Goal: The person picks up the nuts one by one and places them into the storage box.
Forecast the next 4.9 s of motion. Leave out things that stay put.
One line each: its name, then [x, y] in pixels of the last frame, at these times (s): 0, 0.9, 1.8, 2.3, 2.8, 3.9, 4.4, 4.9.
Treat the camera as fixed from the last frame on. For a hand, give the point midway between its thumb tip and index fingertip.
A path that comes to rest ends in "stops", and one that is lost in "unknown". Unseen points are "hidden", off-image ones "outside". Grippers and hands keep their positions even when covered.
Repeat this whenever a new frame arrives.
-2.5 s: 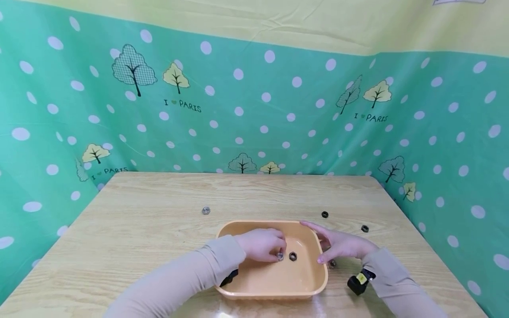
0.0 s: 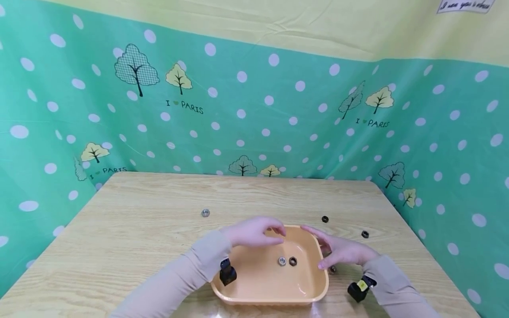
left hand: [281, 242] [238, 215] [178, 251] [167, 267] [162, 274] [154, 281] [156, 278] unknown

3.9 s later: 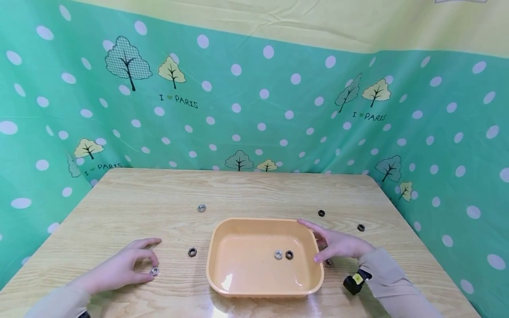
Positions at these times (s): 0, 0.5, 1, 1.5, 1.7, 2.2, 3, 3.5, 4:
silver hex nut: [154, 271] [155, 269] [157, 266] [158, 264] [159, 264] [160, 264] [159, 263] [159, 260] [162, 253]

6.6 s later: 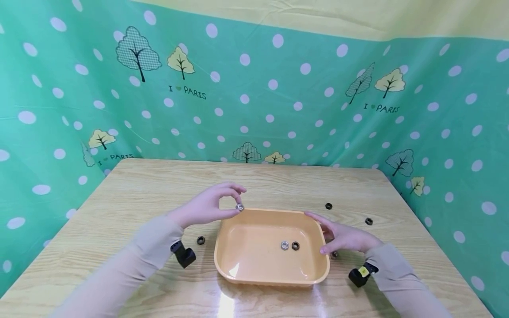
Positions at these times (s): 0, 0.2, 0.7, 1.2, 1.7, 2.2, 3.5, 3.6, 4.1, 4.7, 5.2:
silver hex nut: [239, 208] [250, 206] [271, 213] [278, 222] [279, 231] [272, 243] [269, 246] stops
left hand: [236, 212] [247, 210] [267, 216] [275, 227] [275, 236] [269, 248] [266, 249] [267, 249] [266, 250] [273, 245] [277, 233]

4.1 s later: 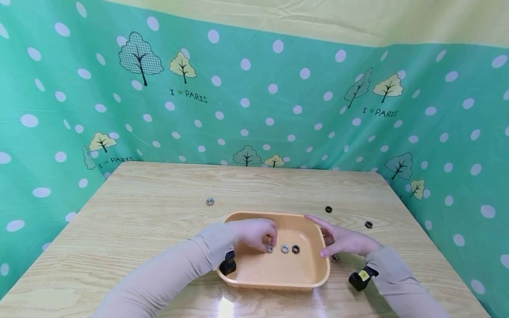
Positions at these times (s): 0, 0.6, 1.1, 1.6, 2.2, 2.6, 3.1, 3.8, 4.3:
left hand: [266, 252] [273, 248] [277, 235] [271, 221] [249, 212] [232, 209] [212, 219] [200, 238] [198, 244]

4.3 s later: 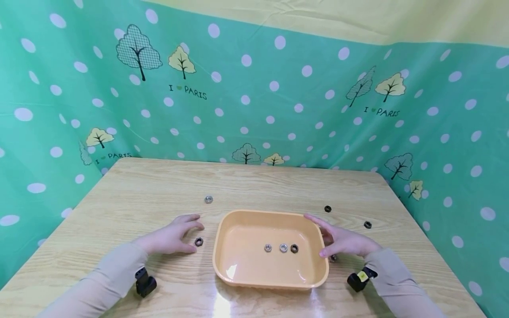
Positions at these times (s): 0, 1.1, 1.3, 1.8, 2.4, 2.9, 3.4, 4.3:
black hex nut: [199, 241] [199, 242] [199, 242] [199, 245] [198, 244] [200, 233] [207, 223] [230, 210]
left hand: [196, 242] [194, 245] [194, 246] [195, 248] [194, 247] [196, 238] [202, 228] [227, 213]

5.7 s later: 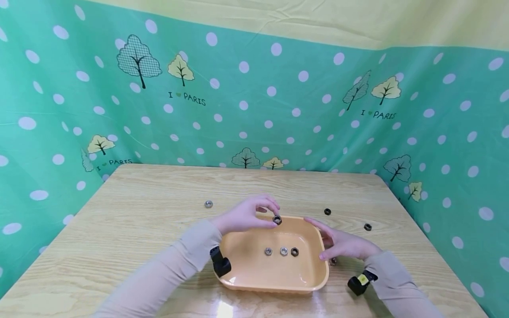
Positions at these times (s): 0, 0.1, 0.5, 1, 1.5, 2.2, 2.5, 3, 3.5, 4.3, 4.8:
black hex nut: [277, 220] [278, 223] [283, 230] [293, 241] [293, 255] [293, 264] stops
left hand: [275, 224] [277, 228] [281, 234] [291, 245] [290, 260] [290, 269] [290, 269] [291, 269] [291, 269] [298, 246] [289, 226]

